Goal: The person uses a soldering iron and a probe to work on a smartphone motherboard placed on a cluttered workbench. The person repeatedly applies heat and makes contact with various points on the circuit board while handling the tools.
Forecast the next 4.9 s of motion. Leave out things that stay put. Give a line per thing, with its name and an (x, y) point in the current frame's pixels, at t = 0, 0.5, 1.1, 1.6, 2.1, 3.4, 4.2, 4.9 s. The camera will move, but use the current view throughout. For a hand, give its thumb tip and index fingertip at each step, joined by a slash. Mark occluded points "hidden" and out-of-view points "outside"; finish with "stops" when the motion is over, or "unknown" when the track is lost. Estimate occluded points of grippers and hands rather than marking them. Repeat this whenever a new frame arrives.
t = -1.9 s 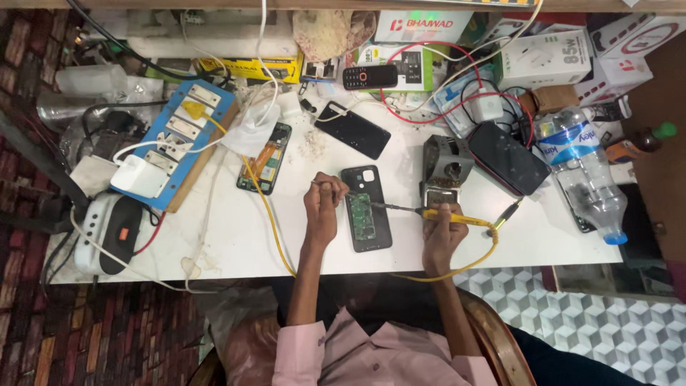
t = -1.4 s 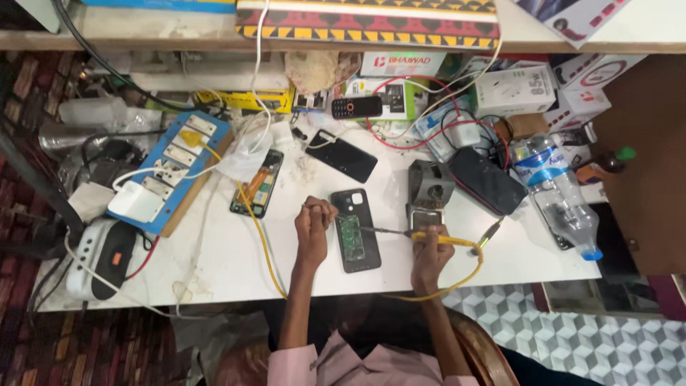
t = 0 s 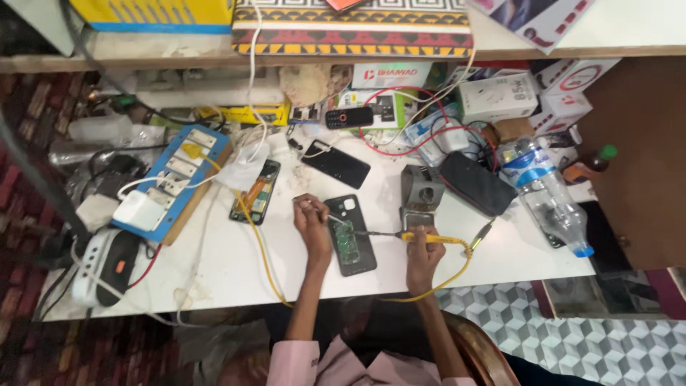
left hand: (305, 197)/(318, 199) (311, 199)/(320, 204) (311, 201)/(321, 207) stops

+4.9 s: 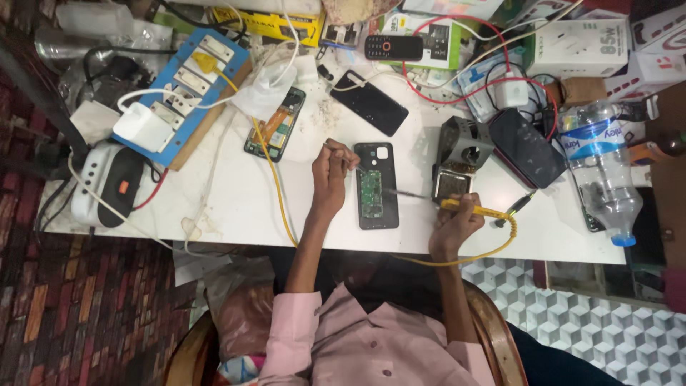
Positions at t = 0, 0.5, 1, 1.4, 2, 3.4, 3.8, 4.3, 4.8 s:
yellow soldering iron: (448, 204) (441, 198) (447, 201) (448, 201) (443, 197) (446, 200) (451, 199) (479, 224) (475, 203)
right hand: (468, 194)/(455, 202) (461, 188)/(446, 193) (467, 194)/(452, 201) (467, 193)/(452, 201) (461, 190)/(449, 196) (463, 193)/(449, 199) (475, 193)/(455, 197) (512, 232)/(487, 218) (495, 208)/(481, 199)

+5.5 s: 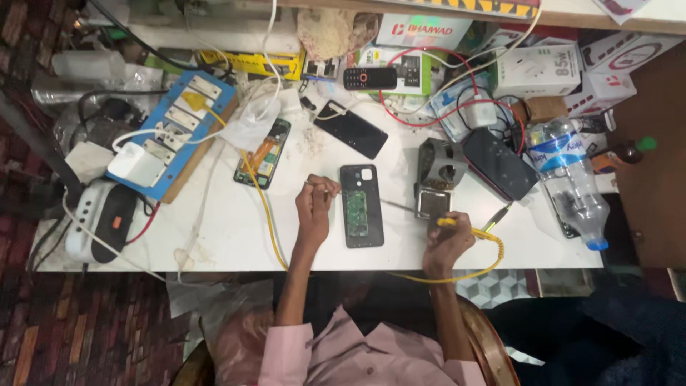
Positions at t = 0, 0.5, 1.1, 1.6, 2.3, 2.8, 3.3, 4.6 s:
yellow soldering iron: (442, 221) (431, 218) (426, 214) (429, 217) stops
right hand: (465, 217)/(449, 218) (449, 211)/(435, 213) (444, 207)/(429, 208) (447, 210)/(432, 214) (447, 210)/(432, 215) (447, 210)/(431, 215) (449, 210)/(435, 212) (444, 208)/(437, 216)

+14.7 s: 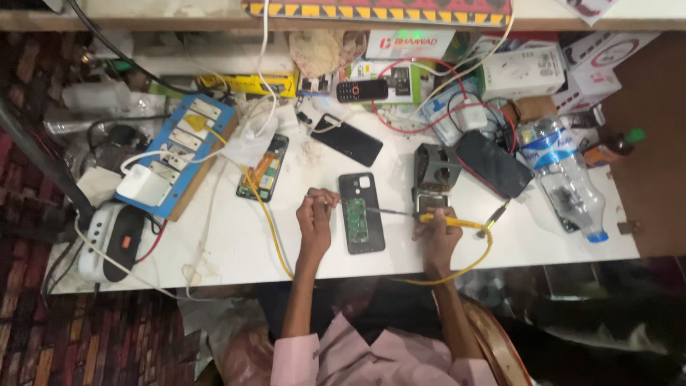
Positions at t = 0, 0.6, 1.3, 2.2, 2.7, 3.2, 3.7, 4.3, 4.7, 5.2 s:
right hand: (439, 208)/(427, 210) (436, 211)/(427, 215) (438, 211)/(429, 216) (437, 211)/(428, 216) (441, 209)/(433, 214) (441, 207)/(433, 213) (441, 206)/(430, 213) (449, 214)/(438, 217) (447, 216)/(436, 212) (450, 212)/(443, 221)

